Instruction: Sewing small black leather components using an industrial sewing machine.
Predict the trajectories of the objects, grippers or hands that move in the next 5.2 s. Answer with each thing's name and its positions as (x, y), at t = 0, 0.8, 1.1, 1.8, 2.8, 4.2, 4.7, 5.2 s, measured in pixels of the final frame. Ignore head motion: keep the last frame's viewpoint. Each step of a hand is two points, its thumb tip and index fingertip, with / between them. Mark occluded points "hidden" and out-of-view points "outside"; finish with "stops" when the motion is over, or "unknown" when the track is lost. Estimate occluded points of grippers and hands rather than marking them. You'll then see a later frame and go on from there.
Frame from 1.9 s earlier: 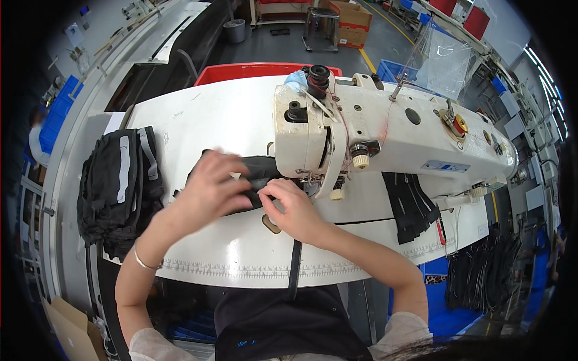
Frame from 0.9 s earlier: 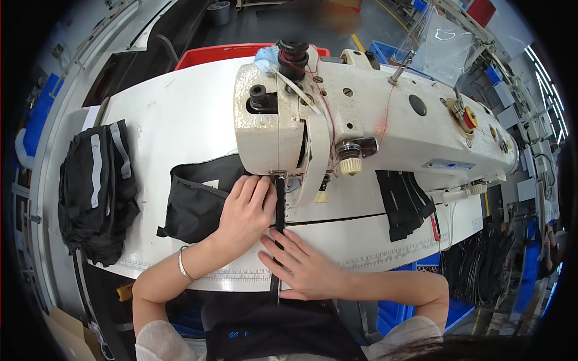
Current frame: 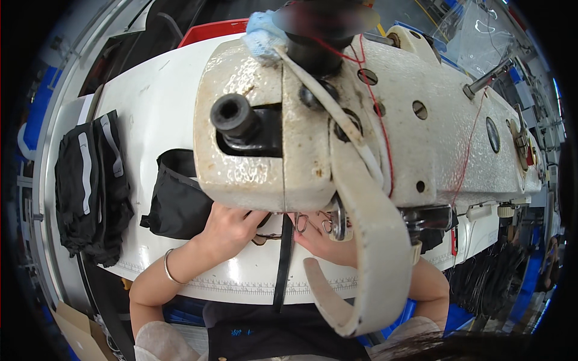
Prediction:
black fabric pouch with grey stripe: (181, 199) (179, 229) (178, 230) (186, 231) (184, 203) (189, 201) (189, 198) (205, 195)
left hand: (254, 217)/(269, 203) (260, 229)/(278, 206) (258, 223)/(271, 208) (268, 236)/(280, 214) (263, 222)/(278, 205) (270, 221)/(279, 208) (267, 211)/(277, 197) (274, 218)/(273, 208)
right hand: (295, 235)/(285, 211) (304, 243)/(304, 239) (306, 241)/(308, 237) (310, 236)/(307, 229) (299, 235)/(290, 224) (303, 225)/(297, 213) (328, 222)/(327, 220) (312, 229)/(301, 215)

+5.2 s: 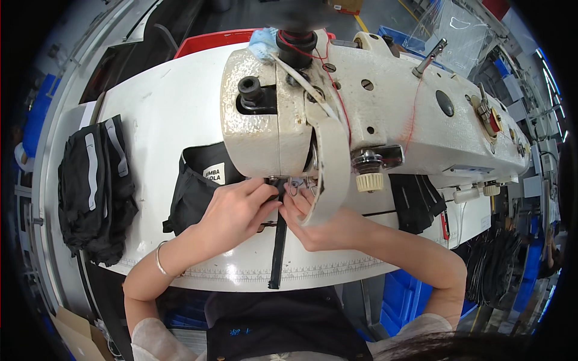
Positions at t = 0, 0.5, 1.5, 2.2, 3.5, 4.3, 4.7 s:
black fabric pouch with grey stripe: (206, 188) (197, 190) (198, 223) (248, 215) (249, 216) (223, 212) (220, 219)
black zipper strip: (279, 242) (268, 239) (282, 254) (288, 222) (291, 223) hidden hidden
left hand: (269, 207)/(269, 198) (251, 205)/(264, 194) (266, 233)/(281, 216) (263, 288)/(269, 277) (273, 274)/(284, 257) (266, 222)/(279, 206) (261, 224)/(274, 213)
right hand: (305, 218)/(294, 205) (295, 216)/(293, 208) (299, 235)/(288, 225) (305, 272)/(294, 258) (307, 276)/(302, 264) (304, 230)/(297, 221) (303, 227)/(301, 218)

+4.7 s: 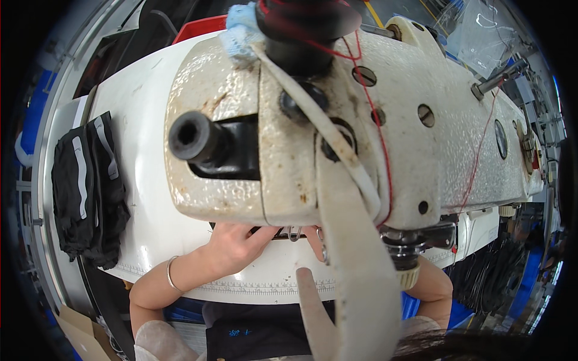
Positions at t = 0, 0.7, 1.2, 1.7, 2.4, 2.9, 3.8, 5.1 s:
black fabric pouch with grey stripe: (217, 227) (218, 229) (217, 229) (229, 211) (224, 117) (249, 259) (384, 320) hidden
right hand: (307, 237)/(306, 227) (314, 240)/(311, 228) (304, 234)/(297, 219) (313, 235)/(309, 225) (313, 213)/(308, 204) (311, 251)/(316, 247) (402, 320)/(397, 310) (443, 262)/(442, 280)

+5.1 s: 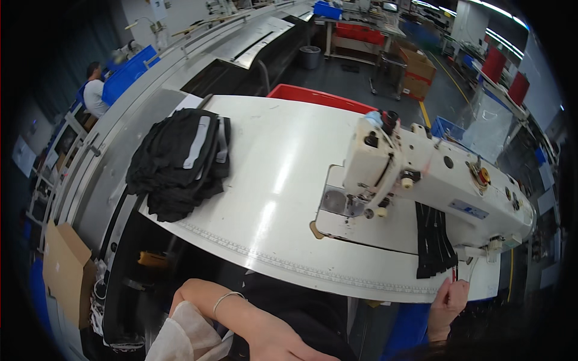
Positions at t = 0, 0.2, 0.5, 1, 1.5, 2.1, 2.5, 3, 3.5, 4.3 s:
black fabric pouch with grey stripe: (176, 152) (176, 152) (176, 152) (177, 151) (267, 48) (250, 200) (273, 212) (253, 211) (310, 221) (312, 217)
left hand: (293, 356)/(307, 359) (214, 270)/(221, 274) (165, 178)/(148, 159) (176, 186)/(177, 167) (188, 166)/(185, 161) (279, 230)/(285, 204) (300, 224)/(299, 210) (312, 186)/(311, 182) (330, 190)/(334, 178) (325, 194)/(331, 186)
right hand: (440, 280)/(440, 295) (322, 255)/(317, 244) (186, 185)/(185, 174) (198, 149)/(200, 151) (310, 32)/(309, 35) (321, 180)/(308, 179) (326, 241)/(327, 222) (290, 234)/(289, 223) (325, 267)/(322, 238) (338, 251)/(334, 238)

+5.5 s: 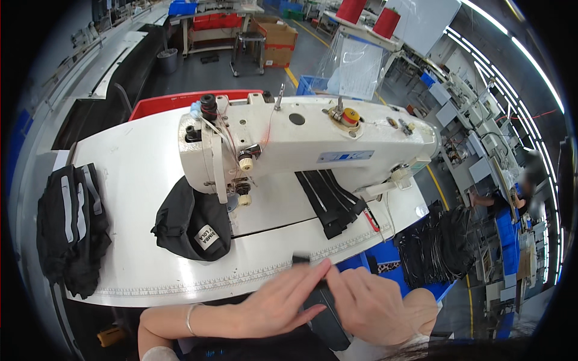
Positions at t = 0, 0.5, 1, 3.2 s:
black fabric pouch with grey stripe: (194, 221) (194, 221) (194, 221) (166, 211)
black zipper strip: (316, 284) (265, 312) (248, 287) (242, 260)
left hand: (313, 303)/(320, 261) (262, 324)/(268, 303) (236, 291)/(237, 278) (214, 242)/(221, 228)
right hand: (346, 284)/(342, 257) (274, 321)/(266, 307) (249, 289)/(246, 275) (254, 237)/(238, 224)

